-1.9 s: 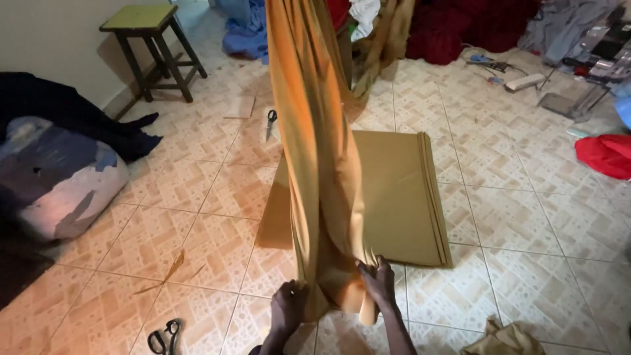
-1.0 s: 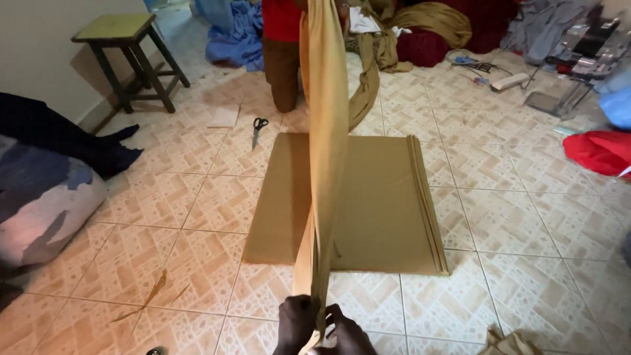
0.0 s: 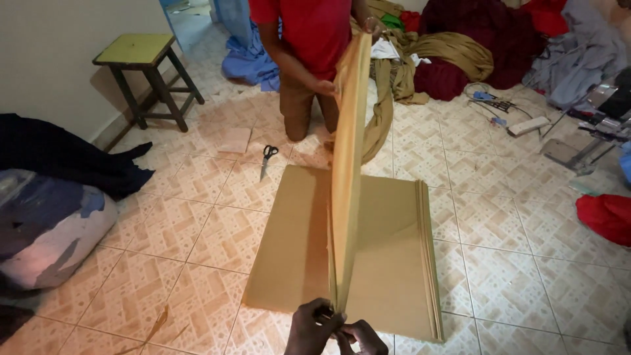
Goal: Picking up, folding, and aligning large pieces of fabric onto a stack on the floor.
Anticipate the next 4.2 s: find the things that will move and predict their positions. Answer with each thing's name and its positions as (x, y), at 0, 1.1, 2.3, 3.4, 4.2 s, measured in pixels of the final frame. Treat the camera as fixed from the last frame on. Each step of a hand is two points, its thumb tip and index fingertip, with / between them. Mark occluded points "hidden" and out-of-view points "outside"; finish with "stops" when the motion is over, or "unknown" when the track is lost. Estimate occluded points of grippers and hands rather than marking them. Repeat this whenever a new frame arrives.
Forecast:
tan fabric sheet: (345, 177) (338, 216) (343, 178) (338, 221) (339, 192)
left hand: (343, 317)/(332, 320) (208, 271)/(208, 271) (271, 295)/(273, 300) (324, 325)/(322, 322) (317, 305)/(310, 319)
right hand: (335, 330)/(323, 323) (475, 300)/(476, 302) (412, 289)/(419, 289) (333, 337)/(329, 328) (324, 329)/(325, 327)

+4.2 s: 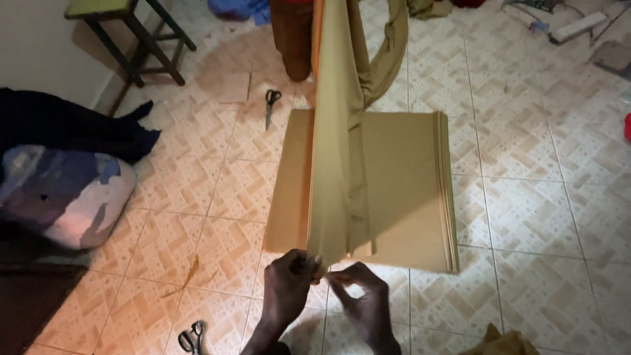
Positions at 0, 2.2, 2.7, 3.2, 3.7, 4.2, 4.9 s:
tan fabric sheet: (335, 138) (218, 72) (185, 78) (236, 111) (346, 145) (349, 174) (345, 192)
right hand: (327, 279)/(329, 276) (292, 212)/(278, 211) (342, 221)/(339, 218) (422, 225)/(420, 227) (461, 239)/(461, 242) (447, 253)/(447, 256) (447, 253)/(449, 256)

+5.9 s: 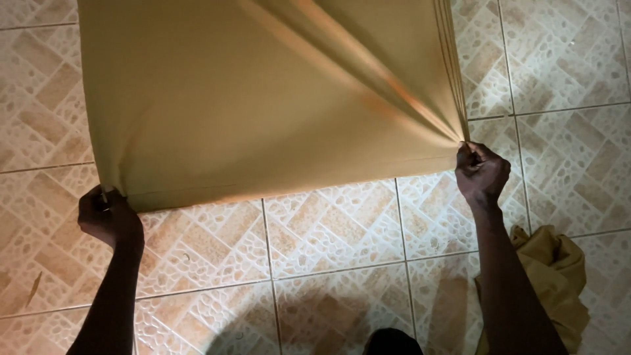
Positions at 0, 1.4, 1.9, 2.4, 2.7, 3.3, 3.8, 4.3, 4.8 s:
tan fabric sheet: (271, 74) (285, 118) (294, 118) (297, 123) (290, 127) (292, 122) (280, 88) (344, 20) outside
left hand: (106, 189)/(106, 188) (109, 209)/(113, 213) (110, 208)/(114, 216) (113, 212)/(115, 220) (115, 210)/(117, 219) (116, 207)/(122, 216) (278, 163)/(272, 157) (460, 124)/(463, 93) (494, 122)/(486, 82)
right hand: (465, 145)/(464, 143) (481, 160)/(476, 167) (483, 155)/(480, 168) (481, 155)/(479, 168) (481, 158)/(477, 164) (482, 156)/(480, 165) (495, 178)/(494, 175) (498, 171)/(499, 170) (533, 107)/(542, 102)

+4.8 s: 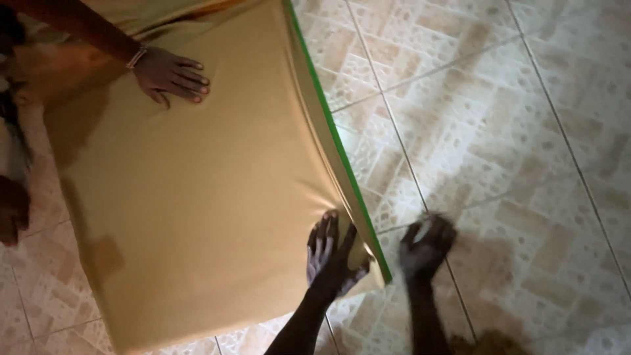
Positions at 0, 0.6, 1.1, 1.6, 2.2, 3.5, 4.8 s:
tan fabric sheet: (202, 182) (194, 166) (201, 156) (200, 168) (195, 162) (194, 176) (201, 176)
left hand: (371, 260)/(353, 224) (363, 250)/(350, 219) (344, 161)/(340, 154) (316, 122)/(313, 109) (311, 118)/(304, 110) (329, 126)/(307, 121) (313, 136)/(315, 121)
right hand: (422, 225)/(431, 218) (428, 188)/(452, 172) (431, 190)/(452, 172) (432, 188)/(450, 174) (431, 185)/(453, 170) (427, 191)/(447, 177) (430, 190)/(449, 175)

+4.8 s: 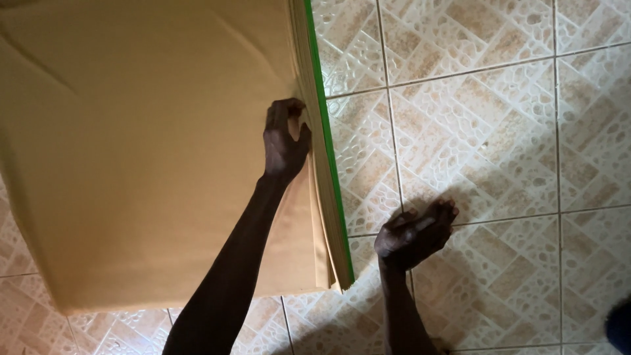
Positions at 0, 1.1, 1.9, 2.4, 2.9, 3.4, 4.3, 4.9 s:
tan fabric sheet: (163, 143) (162, 155) (175, 157) stops
left hand: (301, 126)/(305, 109) (314, 211)/(311, 204) (185, 263)/(171, 254) (167, 266)/(151, 250) (167, 267)/(151, 247) (171, 261)/(151, 244) (188, 255)/(171, 253) (173, 258)/(156, 245)
right hand: (415, 211)/(438, 200) (416, 215)/(440, 205) (414, 219)/(438, 208) (236, 261)/(227, 246) (225, 249)/(235, 228) (244, 235)/(254, 214) (245, 231)/(256, 209) (236, 233)/(248, 212)

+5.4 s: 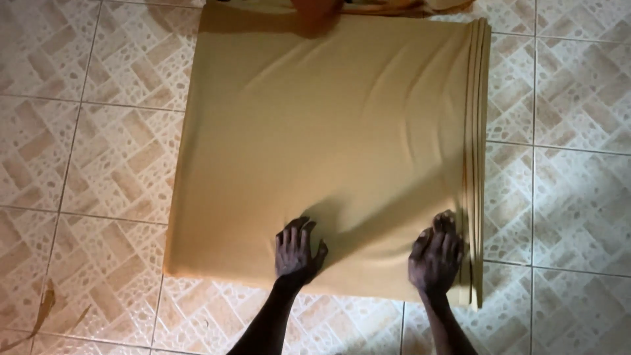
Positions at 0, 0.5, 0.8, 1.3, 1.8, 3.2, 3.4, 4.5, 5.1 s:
long bunched length of tan fabric: hidden (394, 69) (394, 69) (394, 69) (394, 69) outside (201, 79) outside (108, 333)
left hand: (322, 241)/(313, 223) (320, 249)/(314, 233) (322, 251)/(314, 234) (323, 247)/(315, 230) (321, 248)/(313, 232) (165, 249)/(144, 205) (236, 337)/(267, 313) outside outside
right hand: (428, 233)/(438, 217) (427, 246)/(437, 232) (429, 251)/(439, 234) (428, 247)/(440, 231) (456, 282)/(467, 260) (262, 288)/(239, 269) (323, 295)/(286, 272) outside outside

